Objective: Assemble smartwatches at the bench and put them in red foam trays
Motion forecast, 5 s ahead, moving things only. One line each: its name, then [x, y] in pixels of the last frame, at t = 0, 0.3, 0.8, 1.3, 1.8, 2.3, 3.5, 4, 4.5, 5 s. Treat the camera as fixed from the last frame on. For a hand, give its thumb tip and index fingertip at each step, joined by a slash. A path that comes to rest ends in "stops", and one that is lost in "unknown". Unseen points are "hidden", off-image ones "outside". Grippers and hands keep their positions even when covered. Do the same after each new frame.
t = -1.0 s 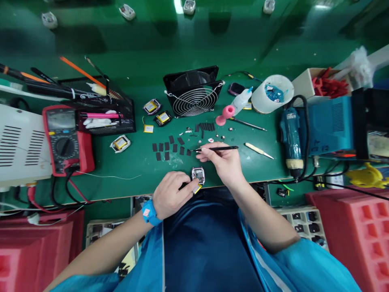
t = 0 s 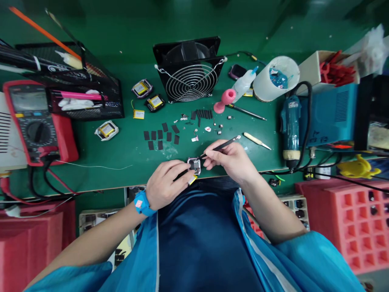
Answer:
black tweezers: [220, 147] [221, 148] [223, 159] [221, 162] [233, 150] [244, 147] stops
smartwatch with purple rim: [194, 165] [194, 166] [195, 166] [196, 165] [195, 166] [194, 167] [197, 168] [198, 175] [196, 170] [186, 162]
left hand: [188, 178]/[194, 174] [189, 177]/[194, 172] [190, 177]/[195, 173] [190, 175]/[195, 172] [187, 174]/[194, 172] [190, 173]/[193, 172] [197, 174]/[193, 167] [200, 178]/[193, 169] [203, 176]/[197, 168] [189, 168]/[191, 157]
right hand: [205, 152]/[207, 153] [205, 153]/[207, 153] [207, 164]/[204, 166] [206, 166]/[202, 169] [223, 156]/[220, 163] [209, 172]/[209, 168] [199, 170]/[204, 177] [202, 174]/[201, 172] [199, 173]/[200, 174] [203, 170]/[200, 167]

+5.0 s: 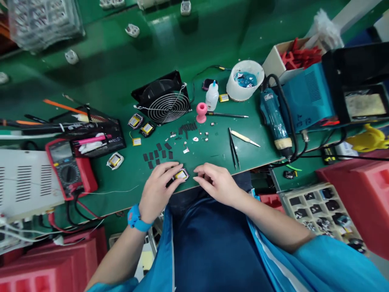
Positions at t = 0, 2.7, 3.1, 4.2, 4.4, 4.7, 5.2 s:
black tweezers: [233, 148] [245, 142] [254, 151] [240, 183] [244, 182] [244, 180] [246, 183]
smartwatch with purple rim: [181, 174] hidden [220, 158] [214, 166] [214, 164] stops
right hand: [195, 178]/[192, 176] [232, 145]/[232, 143] [245, 149]/[241, 152] [228, 177]/[221, 179] [228, 178]/[222, 177] stops

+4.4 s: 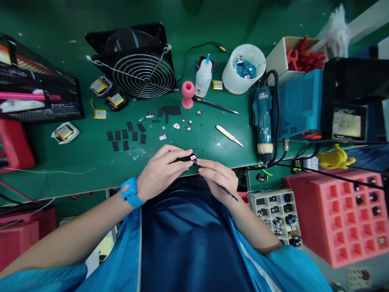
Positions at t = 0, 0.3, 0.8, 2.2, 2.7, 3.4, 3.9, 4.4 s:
black tweezers: [218, 182] [218, 180] [222, 183] [224, 179] [224, 179] [234, 156] [201, 136] [213, 140]
small white and red sticker: [193, 157] [193, 157] [194, 157] [193, 156] [193, 156] [204, 144] [181, 125] hidden
left hand: [188, 167]/[195, 165] [188, 168]/[196, 166] [187, 167]/[196, 166] [181, 167]/[193, 164] [180, 167]/[196, 164] [181, 166]/[197, 163] [166, 140]/[173, 139] [186, 169]/[191, 160]
right hand: [202, 175]/[196, 174] [203, 175]/[197, 173] [205, 174]/[198, 173] [205, 173]/[199, 170] [205, 173]/[199, 170] [215, 150]/[212, 149] [187, 129]/[182, 133] [206, 144]/[214, 143]

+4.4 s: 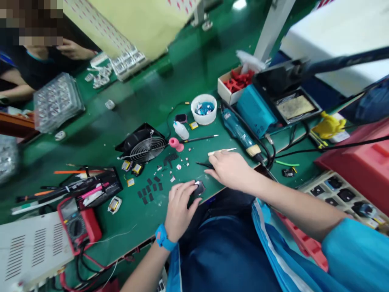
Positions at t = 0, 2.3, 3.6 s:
right hand: [205, 171]/[211, 167] [198, 181]/[195, 187] [187, 196]/[192, 200]

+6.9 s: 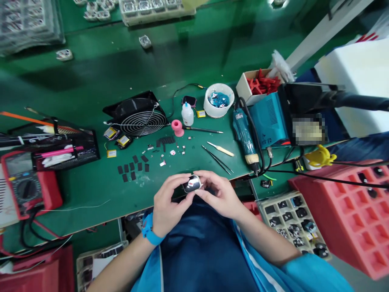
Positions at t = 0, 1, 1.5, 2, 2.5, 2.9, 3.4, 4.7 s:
black tweezers: [217, 159] [217, 159] [217, 159] [211, 158] [225, 165] [224, 182] [215, 193] [208, 192]
smartwatch with white case: [192, 183] [192, 200] [192, 199] [176, 185] [184, 184] [186, 186] [189, 188] [178, 187]
left hand: [192, 190]/[190, 181] [197, 211]/[193, 190] [197, 207]/[194, 189] [179, 189]/[179, 179] [182, 188]/[185, 184] [180, 186]/[185, 183] [180, 185]/[188, 181] [174, 194]/[183, 190]
right hand: [195, 192]/[192, 176] [197, 204]/[195, 196] [196, 201]/[195, 195] [213, 162]/[218, 164] [212, 169]/[211, 165] [208, 180]/[205, 180] [201, 191]/[196, 191] [192, 188]/[185, 189]

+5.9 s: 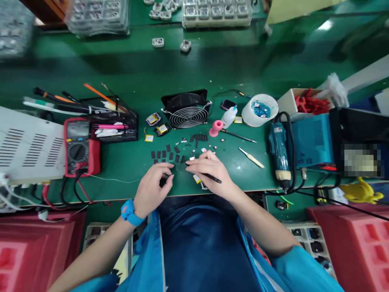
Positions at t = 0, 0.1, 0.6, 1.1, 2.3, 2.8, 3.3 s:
black tweezers: [205, 173] [203, 169] [226, 168] [229, 156] [229, 156] [231, 158] [246, 179]
left hand: [171, 175]/[172, 177] [170, 174]/[173, 175] [176, 174]/[182, 175] [197, 185]/[206, 180] [200, 188]/[206, 182] stops
right hand: [193, 171]/[185, 174] [190, 168]/[183, 170] [213, 168]/[208, 172] [208, 187]/[209, 181] [209, 189]/[205, 182] [225, 165]/[230, 162] [229, 176]/[228, 170]

